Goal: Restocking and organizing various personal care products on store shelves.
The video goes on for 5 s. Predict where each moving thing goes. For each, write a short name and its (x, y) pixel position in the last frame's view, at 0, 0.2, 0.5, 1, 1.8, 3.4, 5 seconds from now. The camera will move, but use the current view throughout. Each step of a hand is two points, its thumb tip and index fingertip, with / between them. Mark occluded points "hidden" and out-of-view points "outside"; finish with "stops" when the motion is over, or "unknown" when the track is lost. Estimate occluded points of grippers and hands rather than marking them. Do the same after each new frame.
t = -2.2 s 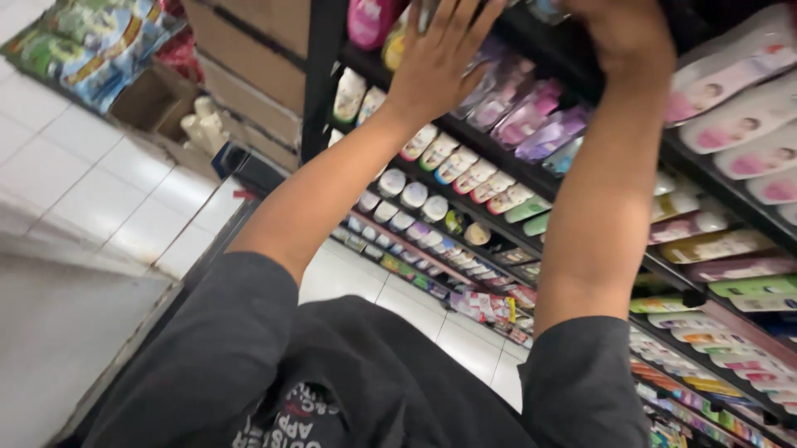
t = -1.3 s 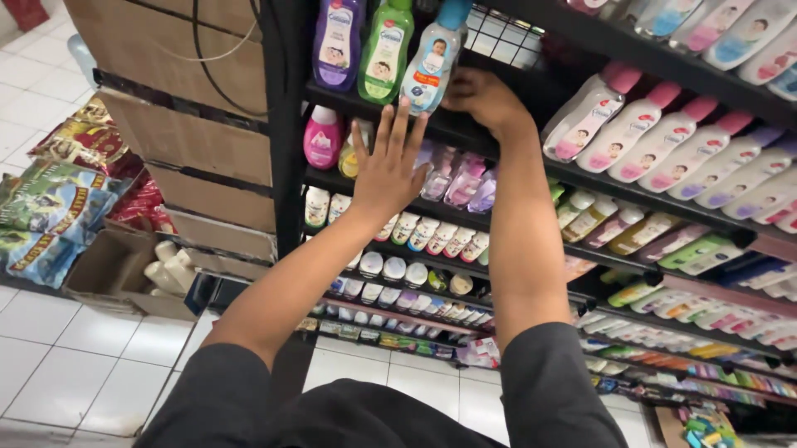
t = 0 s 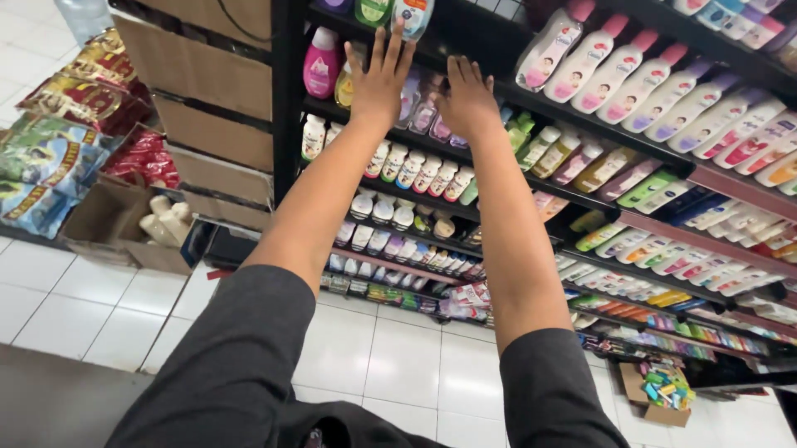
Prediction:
light blue baby wash bottle with orange label: (412, 12) (412, 12) (412, 12) outside outside outside (415, 21)
clear baby oil bottle with blue cap: hidden hidden hidden hidden (441, 11) (453, 18) (449, 28)
left hand: (386, 87)/(409, 39) (385, 88)/(410, 39) (398, 75)/(408, 41) (442, 8)/outside (428, 3)/outside (406, 61)/(411, 6) unknown
right hand: (434, 98)/(452, 56) (434, 101)/(452, 60) (444, 41)/(457, 55) (433, 17)/outside (450, 36)/(450, 15) (452, 54)/(451, 37) (454, 372)/(460, 364)

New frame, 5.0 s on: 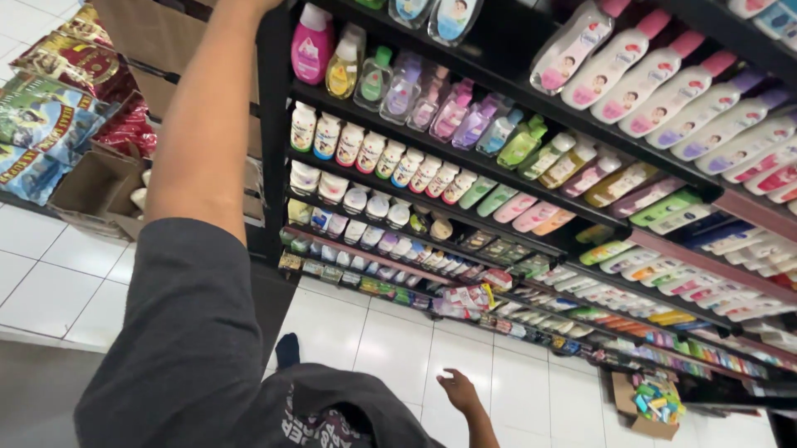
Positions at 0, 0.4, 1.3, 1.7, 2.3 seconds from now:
right hand: (437, 373)/(444, 365) (421, 436)/(426, 439) (419, 438)/(420, 442) (424, 329)/(421, 327) (382, 211)/(380, 204)

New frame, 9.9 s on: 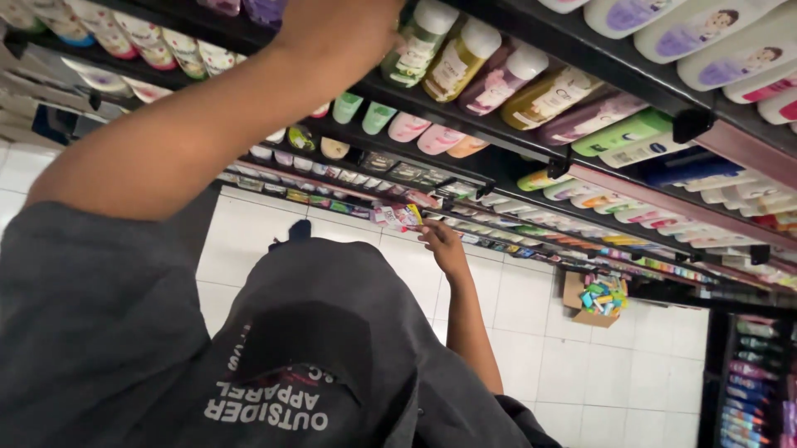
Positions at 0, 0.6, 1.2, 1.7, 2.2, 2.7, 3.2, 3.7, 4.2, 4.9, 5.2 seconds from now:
left hand: (402, 45)/(395, 12) (400, 42)/(389, 18) (398, 43)/(384, 22) (411, 134)/(399, 113) (374, 245)/(371, 235) (350, 245)/(345, 237) (329, 247)/(325, 240) (330, 260)/(325, 258) (333, 282)/(329, 273) (325, 319)/(316, 313) (389, 286)/(380, 280)
right hand: (425, 229)/(423, 220) (425, 236)/(422, 229) (428, 241)/(424, 232) (460, 215)/(459, 211) (461, 141)/(480, 118) (460, 137)/(471, 121) (464, 140)/(479, 118) (468, 137)/(481, 116) (461, 139)/(478, 114) (485, 109)/(510, 91) (477, 110)/(495, 82)

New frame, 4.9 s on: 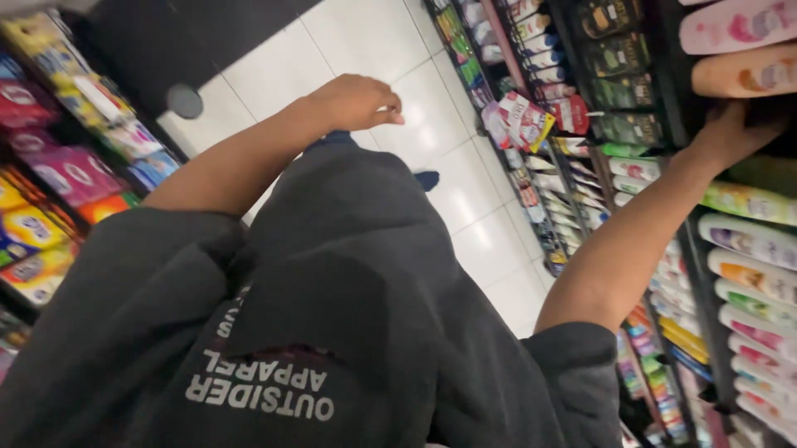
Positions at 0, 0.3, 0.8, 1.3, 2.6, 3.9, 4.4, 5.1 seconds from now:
left hand: (400, 125)/(393, 116) (483, 152)/(477, 143) (498, 170)/(485, 162) (518, 164)/(508, 156) (441, 147)/(431, 142) (547, 143)/(545, 140) outside outside
right hand: (743, 90)/(789, 97) (734, 84)/(792, 70) (733, 72)/(780, 63) (720, 75)/(738, 64) (734, 79)/(755, 64) (418, 250)/(409, 246) (465, 281)/(469, 279) (456, 334)/(456, 334)

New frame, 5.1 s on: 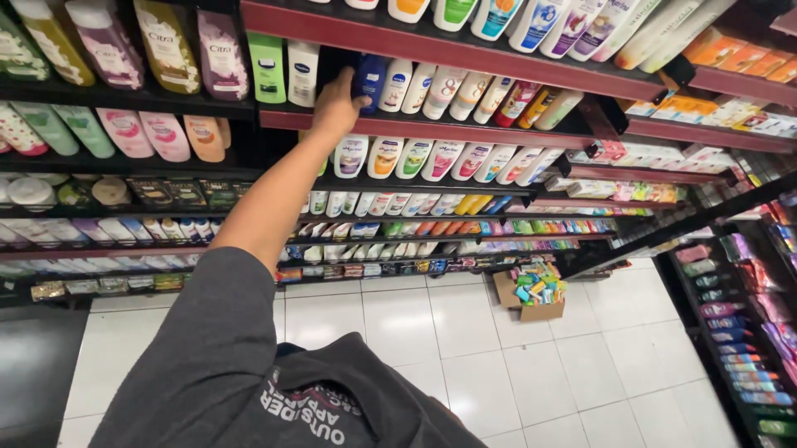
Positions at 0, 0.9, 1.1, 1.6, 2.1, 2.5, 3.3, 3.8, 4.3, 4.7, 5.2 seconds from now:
left hand: (370, 101)/(351, 72) (375, 105)/(341, 67) (374, 101)/(338, 64) (333, 43)/(330, 34) (337, 42)/(338, 42) (344, 36)/(337, 32) (341, 48)/(338, 37) (343, 54)/(344, 41) (339, 63)/(338, 64) (353, 171)/(349, 158) (319, 172)/(290, 150)
right hand: (415, 394)/(419, 393) (390, 334)/(391, 334) (382, 315)/(382, 313) (385, 193)/(379, 187) (389, 194)/(382, 187) (393, 198)/(385, 192) (394, 202)/(387, 195) (396, 203)/(390, 198) (390, 211)/(383, 205) (379, 231)/(372, 227) (380, 244)/(374, 240)

